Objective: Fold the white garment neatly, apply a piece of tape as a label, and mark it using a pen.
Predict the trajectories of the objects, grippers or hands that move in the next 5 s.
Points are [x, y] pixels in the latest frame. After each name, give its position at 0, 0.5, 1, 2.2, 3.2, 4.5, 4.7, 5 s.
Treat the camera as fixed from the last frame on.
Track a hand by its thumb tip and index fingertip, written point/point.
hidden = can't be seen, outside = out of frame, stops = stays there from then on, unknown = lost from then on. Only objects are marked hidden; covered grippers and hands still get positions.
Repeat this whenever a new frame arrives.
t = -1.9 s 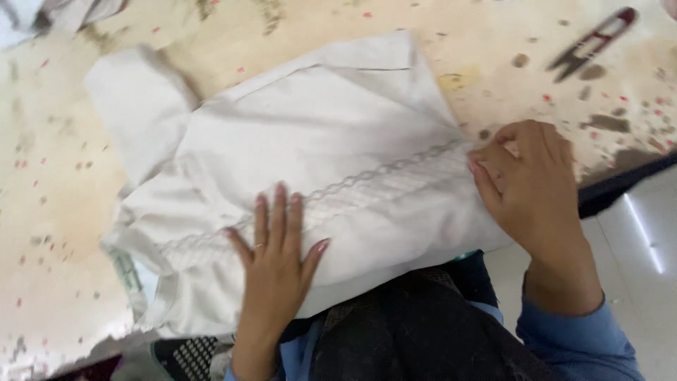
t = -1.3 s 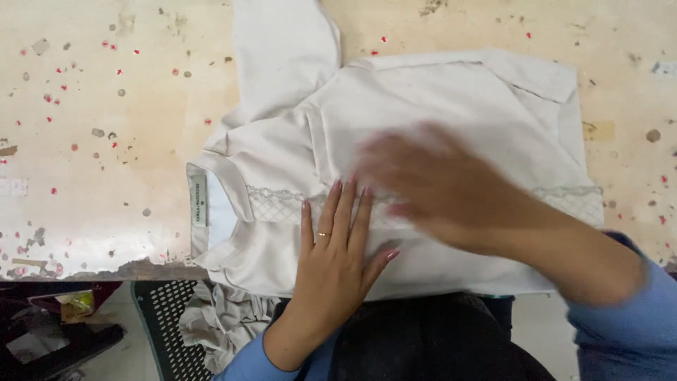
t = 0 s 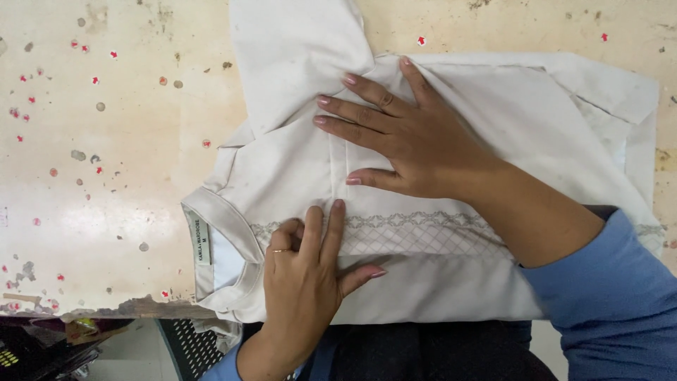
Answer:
white short-sleeved shirt: [402, 190] [402, 190] [402, 190] [440, 208] [483, 269] [481, 244] [482, 245] [477, 241]
left hand: [386, 269]/[337, 203] [385, 262]/[319, 203] [369, 262]/[334, 209] [363, 349]/[393, 330] [391, 311]/[378, 260] [404, 287]/[396, 257] [408, 291]/[393, 255] [396, 273]/[386, 252]
right hand: [348, 180]/[317, 119] [349, 179]/[319, 119] [351, 180]/[322, 151] [398, 287]/[368, 238] [438, 338]/[435, 330] [441, 279]/[447, 288] [440, 283]/[438, 284] [428, 281]/[431, 279]

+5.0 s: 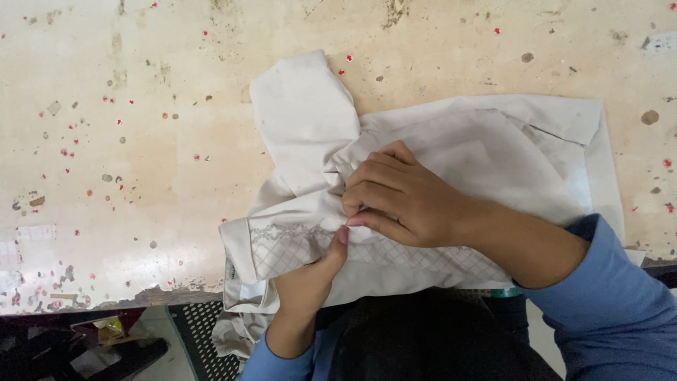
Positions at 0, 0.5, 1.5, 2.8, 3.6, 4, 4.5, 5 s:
white short-sleeved shirt: [413, 196] [406, 189] [391, 188] [393, 186] [403, 183] [408, 178] [406, 168] [396, 163]
left hand: [344, 225]/[337, 211] [322, 256]/[308, 269] [385, 295]/[331, 237] [358, 277]/[299, 221] [331, 205]/[335, 150] [381, 236]/[356, 165] [375, 241]/[359, 177] [376, 243]/[345, 172]
right hand: [351, 214]/[357, 215] [358, 157]/[335, 121] [351, 166]/[323, 145] [348, 221]/[335, 229] [401, 137]/[401, 84] [412, 103]/[397, 83] [418, 108]/[385, 83] [419, 106]/[393, 77]

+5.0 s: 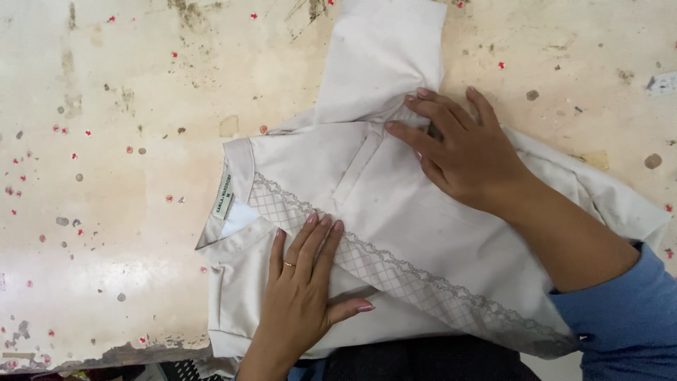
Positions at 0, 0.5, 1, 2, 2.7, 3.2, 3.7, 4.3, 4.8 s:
white short-sleeved shirt: [397, 217] [394, 221] [397, 223] [376, 160] [385, 172] [385, 165] hidden [382, 128] [380, 129]
left hand: [376, 304]/[340, 226] [382, 304]/[341, 225] [381, 309]/[343, 229] [117, 45]/[115, 32] [219, 57]/[219, 43] [231, 56]/[222, 48] outside [367, 262]/[355, 199] [369, 268]/[353, 200]
right hand: [419, 150]/[392, 122] [418, 151]/[391, 126] [418, 149]/[390, 128] outside outside [484, 16]/[490, 2] outside [472, 256]/[480, 188] [605, 218]/[639, 171]

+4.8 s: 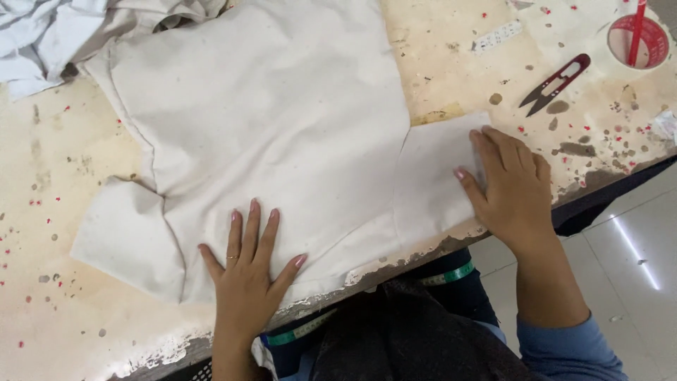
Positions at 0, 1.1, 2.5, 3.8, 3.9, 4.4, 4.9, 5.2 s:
white short-sleeved shirt: [280, 153] [280, 164] [347, 123] [335, 151] [333, 154] [327, 156] [333, 142] [335, 134]
left hand: [305, 259]/[278, 210] [70, 210]/[59, 195] [416, 228]/[425, 198] [293, 257]/[273, 263] [313, 280]/[291, 281] [339, 273]/[309, 269] [325, 254]/[319, 244] [320, 238]/[310, 228]
right hand: [459, 171]/[474, 133] [425, 184]/[432, 138] [465, 220]/[445, 158] [421, 187]/[418, 152] [405, 212]/[396, 187] [347, 229]/[334, 221] [336, 176]/[334, 172] [331, 192]/[330, 188]

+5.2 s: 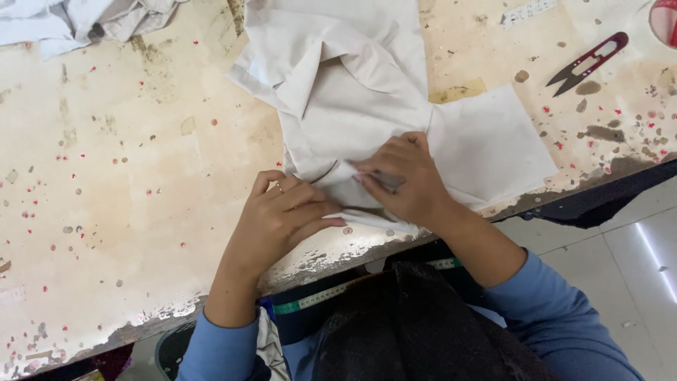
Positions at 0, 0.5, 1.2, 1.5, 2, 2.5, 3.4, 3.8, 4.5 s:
white short-sleeved shirt: [365, 116] [362, 113] [366, 111] [369, 115] [376, 113] [373, 101] [372, 111] [379, 112] [380, 129]
left hand: [344, 220]/[334, 210] [348, 218]/[338, 218] [351, 224]/[344, 212] [344, 216]/[338, 206] [342, 212]/[335, 201] [343, 181]/[333, 168] [412, 224]/[406, 206] [403, 208]/[404, 213] [326, 244]/[334, 241]
right hand: [356, 175]/[356, 171] [348, 206]/[345, 210] [371, 204]/[366, 197] [412, 206]/[411, 196] [435, 216]/[422, 213] [420, 191]/[423, 187] [415, 209]/[418, 210] [421, 213]/[421, 211] [521, 237]/[508, 237]

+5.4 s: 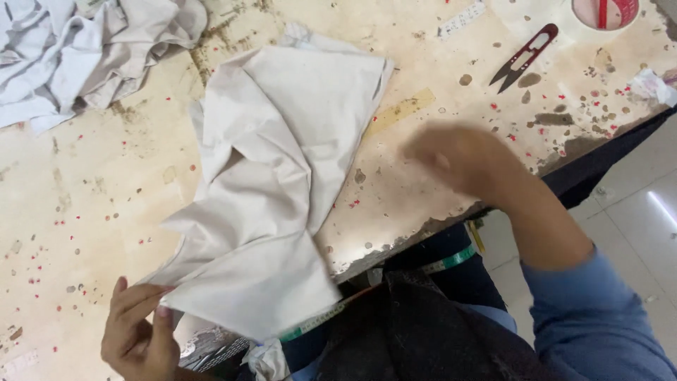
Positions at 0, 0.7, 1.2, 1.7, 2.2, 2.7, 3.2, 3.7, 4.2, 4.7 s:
white short-sleeved shirt: [270, 185] [265, 257] [251, 250] [201, 242] [202, 145] [270, 177] [261, 180] [268, 170] [259, 171] [254, 168]
left hand: [165, 302]/[169, 300] [113, 355]/[113, 353] [126, 359]/[137, 347] outside [48, 316]/[54, 295] [175, 295]/[177, 286] [180, 295]/[182, 293] [182, 297]/[183, 297] [169, 293]/[174, 292] [173, 290]/[177, 292]
right hand: [415, 159]/[405, 157] [367, 146]/[346, 136] [269, 144]/[260, 136] [366, 97]/[342, 66] [450, 45]/[443, 32] [301, 246]/[274, 263] [254, 199]/[239, 157] [242, 267]/[245, 264] [233, 254]/[242, 252] [242, 248]/[237, 245]

